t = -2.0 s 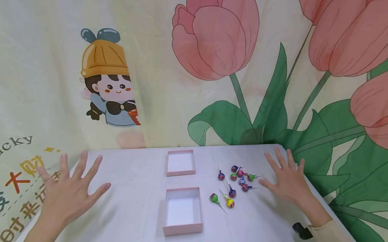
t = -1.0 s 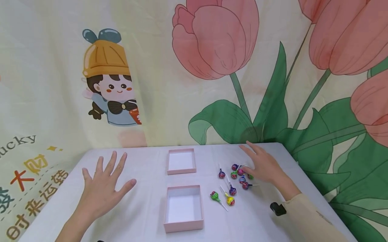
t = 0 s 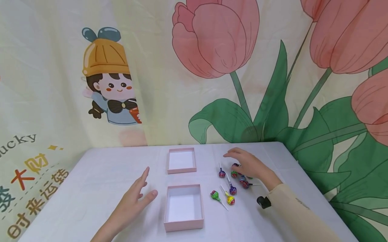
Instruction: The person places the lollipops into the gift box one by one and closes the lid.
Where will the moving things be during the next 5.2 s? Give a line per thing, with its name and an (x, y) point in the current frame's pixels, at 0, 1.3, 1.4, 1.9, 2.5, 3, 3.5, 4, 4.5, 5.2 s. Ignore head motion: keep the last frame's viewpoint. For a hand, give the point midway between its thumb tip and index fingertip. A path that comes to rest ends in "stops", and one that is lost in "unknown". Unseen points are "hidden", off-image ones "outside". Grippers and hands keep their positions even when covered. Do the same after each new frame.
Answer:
purple lollipop: (222, 173) (222, 174) (221, 174) (220, 173) (219, 171) (218, 170) (215, 171) (215, 170) (205, 170) (185, 179)
left hand: (144, 176) (159, 197) stops
right hand: (217, 161) (211, 171) (211, 171) (210, 171) (208, 170) (207, 169) (206, 170) (205, 169) (195, 169) (177, 177)

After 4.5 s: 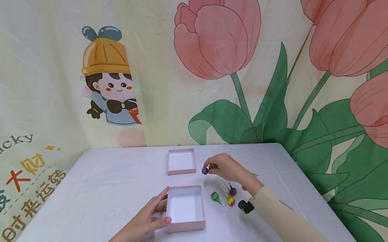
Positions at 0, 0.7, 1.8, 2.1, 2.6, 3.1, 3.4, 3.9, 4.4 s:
purple lollipop: (206, 171) (186, 180) (177, 194) (175, 196) (175, 198) stops
right hand: (196, 170) (177, 179) (168, 190) (167, 193) (167, 195) (167, 196) (167, 195) (179, 183) (208, 163)

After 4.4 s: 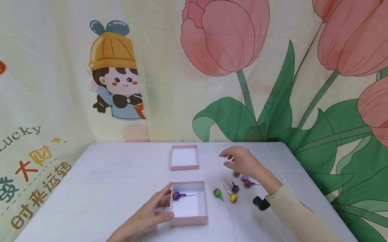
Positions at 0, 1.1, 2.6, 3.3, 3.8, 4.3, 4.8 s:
purple lollipop: hidden (237, 165) (235, 159) (228, 152) (214, 156) (197, 169) (186, 178)
right hand: (211, 160) (225, 163) (223, 159) (217, 154) (203, 157) (186, 170) (176, 178)

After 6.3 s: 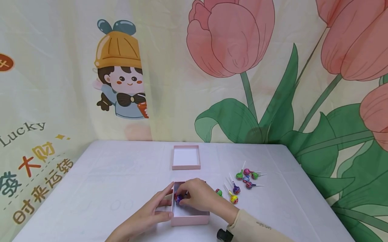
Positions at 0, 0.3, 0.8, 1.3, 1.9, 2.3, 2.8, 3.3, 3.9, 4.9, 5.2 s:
green lollipop: (239, 176) (239, 176) (239, 176) (239, 176) (239, 176) (239, 176) (239, 176) (240, 173) (238, 171) (220, 164) (209, 171)
right hand: (169, 197) (168, 197) (167, 198) (170, 194) (207, 167) (223, 170) (227, 172) (228, 171) (225, 170) (208, 166) (198, 172)

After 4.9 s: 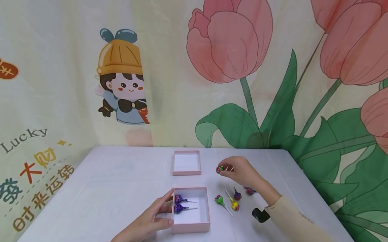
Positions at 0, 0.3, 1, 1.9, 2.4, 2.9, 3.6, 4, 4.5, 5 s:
green lollipop: (220, 169) (209, 176) (191, 192) (180, 205) (179, 207) (178, 209) (178, 213) (177, 215) stops
right hand: (208, 171) (198, 177) (180, 192) (171, 204) (170, 206) (169, 208) (168, 211) (168, 212) (168, 212) (174, 207)

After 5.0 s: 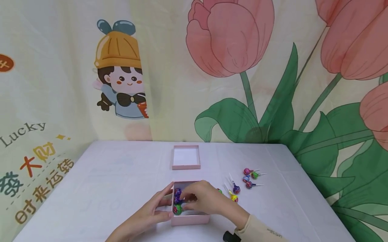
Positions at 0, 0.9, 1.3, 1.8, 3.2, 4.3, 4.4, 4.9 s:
pink lollipop: (247, 171) (247, 171) (247, 171) (247, 171) (230, 162) (189, 186) (187, 189) (181, 201)
right hand: (173, 201) (230, 166) (234, 168) (234, 171) (219, 164) (179, 187) (178, 188) (172, 200)

